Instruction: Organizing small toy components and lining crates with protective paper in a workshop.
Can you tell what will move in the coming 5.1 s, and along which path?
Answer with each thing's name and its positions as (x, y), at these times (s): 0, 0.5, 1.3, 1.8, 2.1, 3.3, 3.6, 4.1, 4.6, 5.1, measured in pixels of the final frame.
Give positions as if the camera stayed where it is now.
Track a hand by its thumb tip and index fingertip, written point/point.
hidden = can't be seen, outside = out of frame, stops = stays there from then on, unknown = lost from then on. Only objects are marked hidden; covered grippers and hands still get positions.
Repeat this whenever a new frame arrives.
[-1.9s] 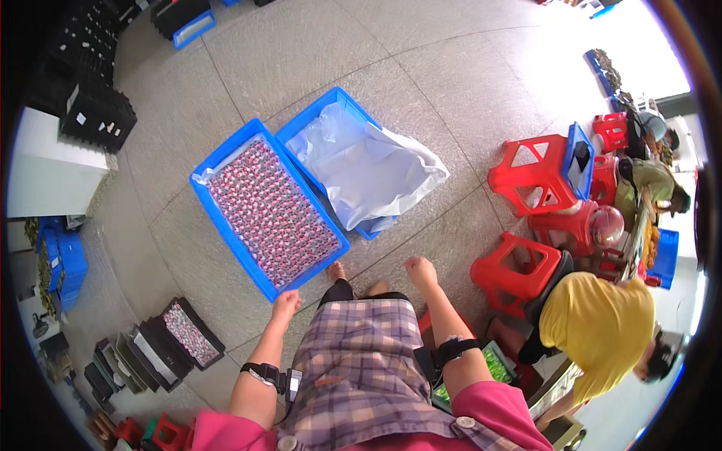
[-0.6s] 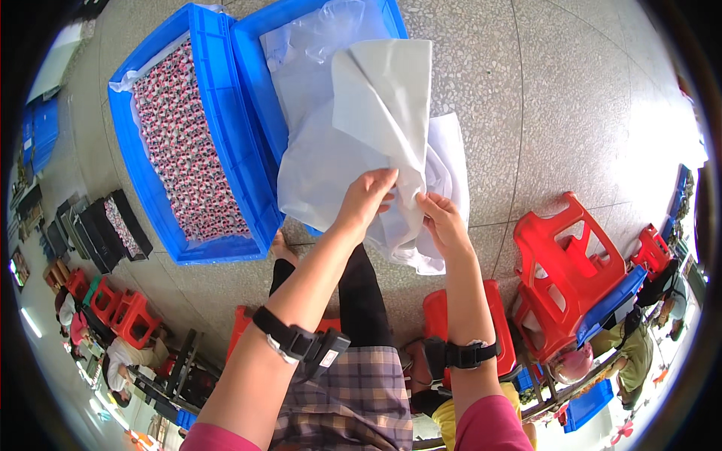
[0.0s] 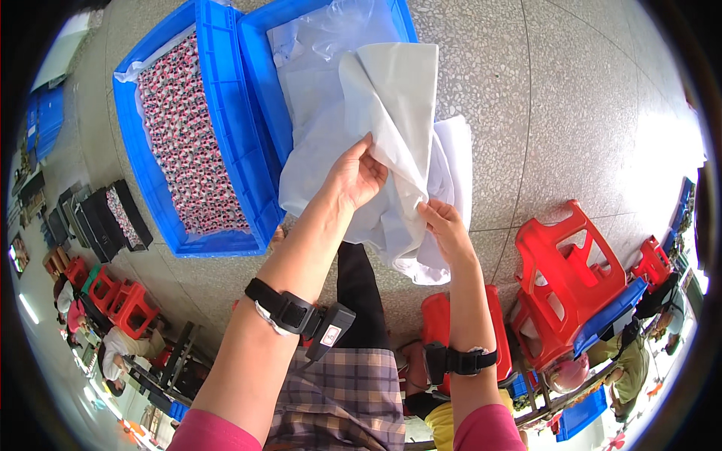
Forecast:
white paper liner sheet: (367, 158) (358, 142) (353, 144) (356, 140) (359, 140) (355, 190) (335, 223) (305, 263) (312, 261) (297, 276)
white paper liner sheet: hidden hidden hidden hidden hidden (440, 116) (424, 116) (424, 116) (406, 152) (397, 159)
left hand: (369, 134)/(376, 142) (409, 126)/(405, 134) (413, 167)/(407, 159) (402, 160)/(400, 157) (395, 155)/(396, 154) (291, 285)/(297, 280) (266, 330)/(274, 322) (264, 368)/(272, 355) (267, 370)/(275, 360) (208, 368)/(222, 357)
right hand: (424, 203)/(414, 209) (409, 163)/(422, 131) (406, 175)/(402, 172) (405, 173)/(417, 163) (418, 159)/(414, 168) (491, 111)/(483, 115) (404, 225)/(410, 203) (438, 267)/(436, 244) (438, 237)/(446, 246) (447, 237)/(452, 245)

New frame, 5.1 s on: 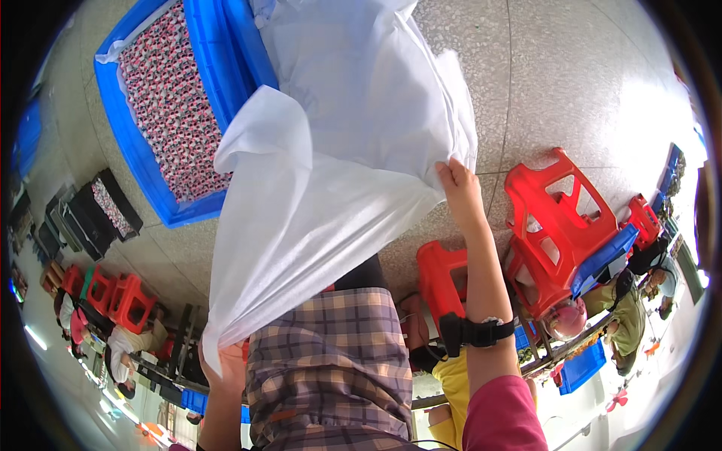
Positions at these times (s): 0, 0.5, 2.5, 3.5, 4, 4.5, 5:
white paper liner sheet: (293, 214) (282, 217) (204, 178) hidden (52, 180) (132, 246) (169, 194)
white paper liner sheet: (384, 96) (389, 87) hidden hidden hidden (627, 139) (643, 230)
left hand: (210, 330)/(223, 314) (186, 340)/(193, 325) (145, 323)/(144, 314) (85, 344)/(62, 349) (98, 235)/(58, 217) (145, 230)/(154, 192) (207, 150)/(250, 142)
right hand: (439, 165)/(444, 174) (456, 157)/(457, 169) unknown

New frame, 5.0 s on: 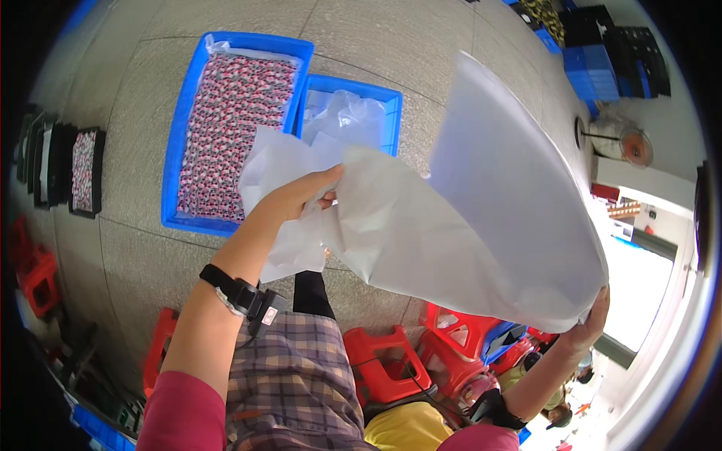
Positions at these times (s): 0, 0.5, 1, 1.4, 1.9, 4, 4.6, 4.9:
white paper liner sheet: (282, 180) (239, 204) (238, 159) (248, 150) (269, 173) (212, 255) (74, 313) (62, 347)
white paper liner sheet: (485, 220) (415, 185) (380, 173) (388, 150) (394, 134) (324, 177) (324, 177) hidden
left hand: (342, 173)/(348, 182) (219, 160)/(221, 141) (244, 55)/(236, 60) (290, 54)/(281, 65) (256, 126)/(246, 129) (161, 278)/(167, 272) (75, 353)/(75, 344) unknown
right hand: (603, 293)/(592, 271) (514, 256)/(500, 254) (509, 229)/(505, 218) (518, 180)/(511, 173) (513, 182)/(509, 177) (274, 265)/(282, 254) (108, 271)/(113, 245) (60, 315)/(37, 285)

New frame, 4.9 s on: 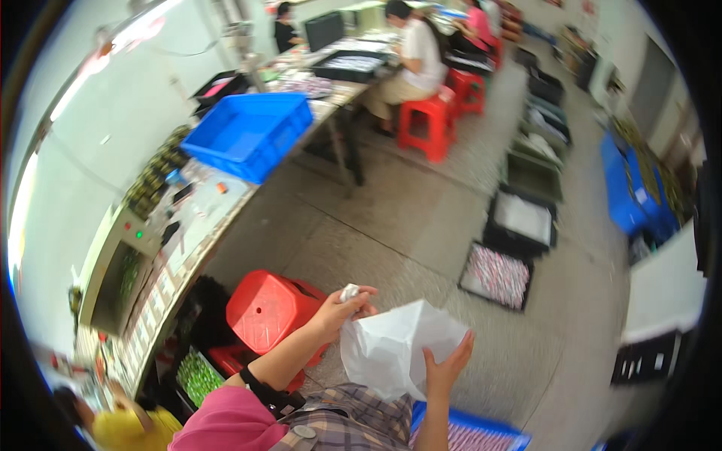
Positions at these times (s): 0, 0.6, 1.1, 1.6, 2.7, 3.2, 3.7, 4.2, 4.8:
white paper liner sheet: (397, 347) (266, 161) (269, 88) (224, 100) (244, 123) stops
left hand: (366, 295)/(373, 291) (265, 163)/(274, 160) (246, 121)/(250, 118) (216, 95)/(221, 104) (194, 140)/(185, 133) (190, 140)/(181, 134) (242, 165)/(232, 159) (238, 169)/(227, 158) (259, 186)/(256, 187)
right hand: (423, 349)/(468, 332) (325, 153)/(326, 153) (278, 62)/(279, 62) (207, 74)/(211, 76) (263, 121)/(251, 117) (262, 122)/(260, 121) (263, 122)/(263, 122) (275, 142)/(264, 133) (295, 140)/(295, 138)

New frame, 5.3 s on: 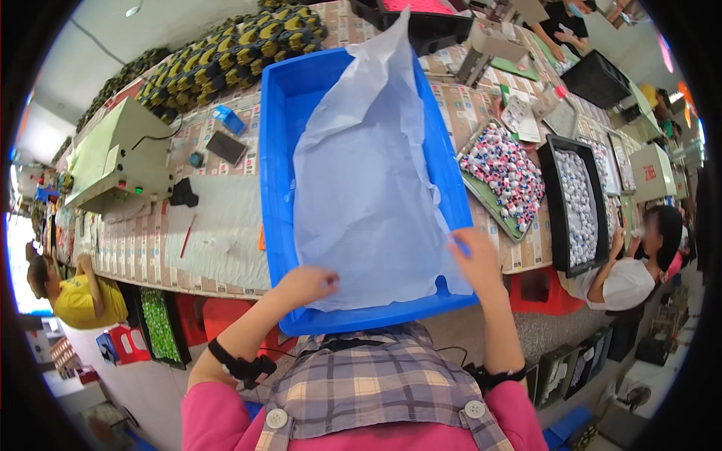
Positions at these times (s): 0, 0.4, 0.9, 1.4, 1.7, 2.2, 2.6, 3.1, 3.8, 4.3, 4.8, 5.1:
white paper liner sheet: (367, 197) (367, 197) (367, 197) (378, 233) (401, 211) (400, 189) (370, 156) (370, 155) (379, 169) (395, 189) (382, 185) (382, 195)
empty blue plastic crate: (361, 197) (365, 193) (398, 206) (388, 203) stops
left hand: (330, 289)/(327, 274) (290, 248)/(271, 232) (340, 304)/(325, 271) (335, 270)/(346, 273) (340, 146)/(341, 118) (330, 116)/(331, 111) (288, 91)/(285, 95) (277, 117)/(274, 104) (280, 105)/(279, 93) (311, 157)/(331, 147) (306, 166)/(325, 156) (287, 154)/(297, 141)
right hand: (450, 252)/(461, 238) (469, 266)/(479, 253) (511, 265)/(520, 249) (465, 233)/(473, 208) (402, 167)/(405, 148) (386, 148)/(386, 138) (374, 157)/(390, 129) (379, 135)/(383, 117) (307, 218)/(302, 195) (349, 147)/(348, 126) (385, 106)/(380, 97) (401, 137)/(397, 125)

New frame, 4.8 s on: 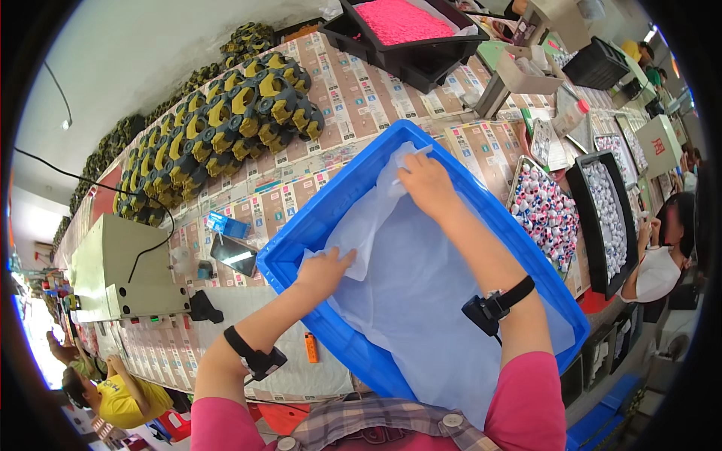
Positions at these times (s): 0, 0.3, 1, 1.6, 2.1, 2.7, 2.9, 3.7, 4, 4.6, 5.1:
white paper liner sheet: (429, 288) (428, 290) (424, 286) (422, 288) (420, 284) (436, 301) (440, 289) (434, 295) stops
left hand: (332, 270)/(350, 253) (306, 262)/(312, 242) (322, 289)/(324, 276) (345, 317)/(363, 281) (349, 327)/(362, 295) (302, 275)/(301, 256) (348, 271)/(346, 244) (348, 296)/(346, 239) (347, 298)/(345, 241) (345, 290)/(342, 234) (480, 185)/(473, 188)
right hand: (408, 183)/(400, 172) (428, 206)/(421, 192) (397, 205)/(404, 180) (389, 196)/(395, 173) (376, 199)/(388, 174) (363, 212)/(379, 182) (370, 207)/(385, 182) (390, 361)/(375, 344) (408, 376)/(396, 361) (463, 342)/(472, 321) (578, 252)/(573, 253)

